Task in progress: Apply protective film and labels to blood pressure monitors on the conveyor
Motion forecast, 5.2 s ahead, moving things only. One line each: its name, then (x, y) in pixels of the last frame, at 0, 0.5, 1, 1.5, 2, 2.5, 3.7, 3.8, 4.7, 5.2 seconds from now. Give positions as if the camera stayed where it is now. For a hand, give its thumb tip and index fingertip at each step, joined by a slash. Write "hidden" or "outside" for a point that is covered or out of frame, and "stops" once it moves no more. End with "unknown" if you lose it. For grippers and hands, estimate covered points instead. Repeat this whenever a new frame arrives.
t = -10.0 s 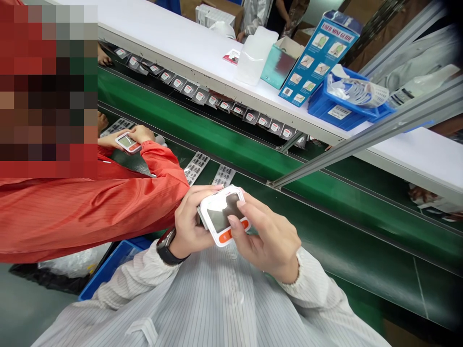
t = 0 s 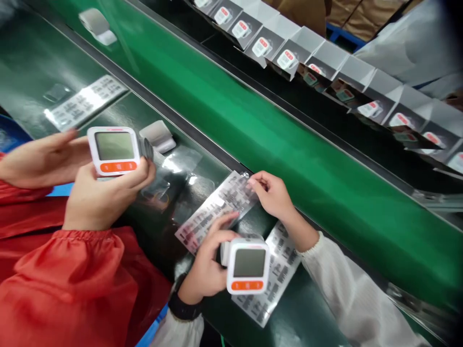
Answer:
white and orange blood pressure monitor: (247, 266) (193, 297) (224, 272) (239, 259) (237, 260) (237, 260) (238, 261) (238, 261) (271, 306) (269, 285)
clear plastic backing sheet: (242, 196) (197, 194) (226, 202) (241, 212) (241, 212) (241, 212) (240, 212) (240, 211) (341, 291) hidden
left hand: (247, 263)/(244, 237) (43, 148)/(133, 171) unknown
right hand: (250, 180)/(249, 183) (208, 180)/(213, 177) (226, 204)/(230, 204) (246, 207)/(244, 201) (245, 206)/(243, 204) (245, 206)/(242, 203) (245, 205)/(246, 207) (245, 206)/(245, 204) (355, 250)/(333, 247) unknown

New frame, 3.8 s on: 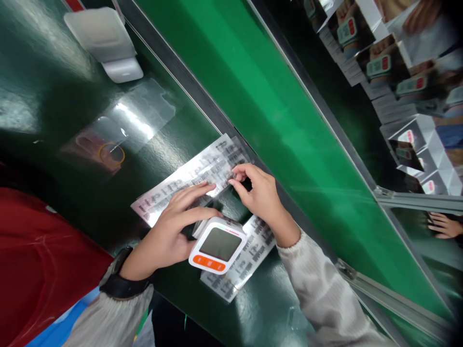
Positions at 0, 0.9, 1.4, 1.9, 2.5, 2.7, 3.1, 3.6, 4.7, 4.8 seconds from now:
white and orange blood pressure monitor: (218, 246) (243, 286) (242, 265) stops
clear plastic backing sheet: (227, 185) (374, 283) hidden hidden hidden hidden hidden hidden (223, 220) (229, 217)
left hand: (213, 230)/(220, 218) (218, 271)/(243, 248) (219, 264)/(235, 227) unknown
right hand: (233, 180)/(233, 177) (450, 256)/(366, 241) unknown

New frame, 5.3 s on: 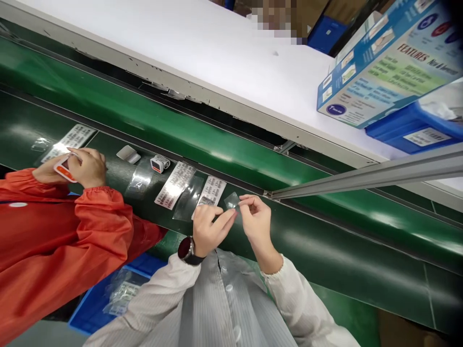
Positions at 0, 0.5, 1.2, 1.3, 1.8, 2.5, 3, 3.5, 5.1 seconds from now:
white and orange blood pressure monitor: (206, 202) (206, 202) (206, 202) (204, 207) (209, 206) (214, 223) (220, 212) (218, 219) (231, 223)
small clear screen film: (231, 202) (243, 214) (234, 218) (237, 215) (242, 223) (250, 262) (243, 259) (235, 256) (234, 259)
left hand: (231, 215)/(235, 212) (231, 211)/(233, 210) (216, 212)/(213, 203) (209, 213)/(202, 204) (211, 214)/(203, 205) (221, 277)/(208, 231) (237, 245)/(209, 223) (218, 241)/(207, 220) unknown
right hand: (241, 203)/(239, 206) (249, 206)/(247, 206) (240, 212)/(240, 215) (244, 209)/(244, 212) (246, 215)/(250, 218) (289, 269)/(287, 278) (272, 253)/(267, 258) (249, 255)/(248, 253) (241, 249)/(244, 246)

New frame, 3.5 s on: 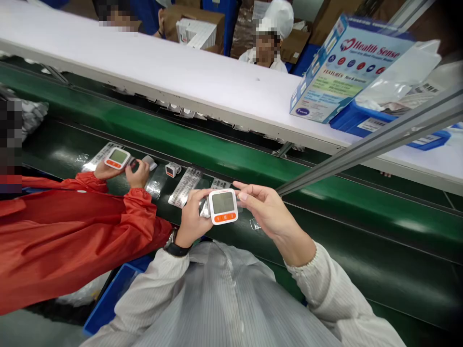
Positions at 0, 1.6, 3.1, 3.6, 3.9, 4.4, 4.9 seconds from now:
white and orange blood pressure monitor: (223, 206) (230, 213) (221, 216) (207, 198) (192, 174) (189, 155) (188, 159)
small clear screen film: (230, 200) (231, 209) hidden hidden hidden hidden hidden
right hand: (237, 195)/(239, 200) (234, 197)/(238, 203) (220, 214)/(227, 194) (208, 185)/(208, 180) (200, 163)/(198, 153) (188, 149)/(192, 145) (188, 152)/(189, 152)

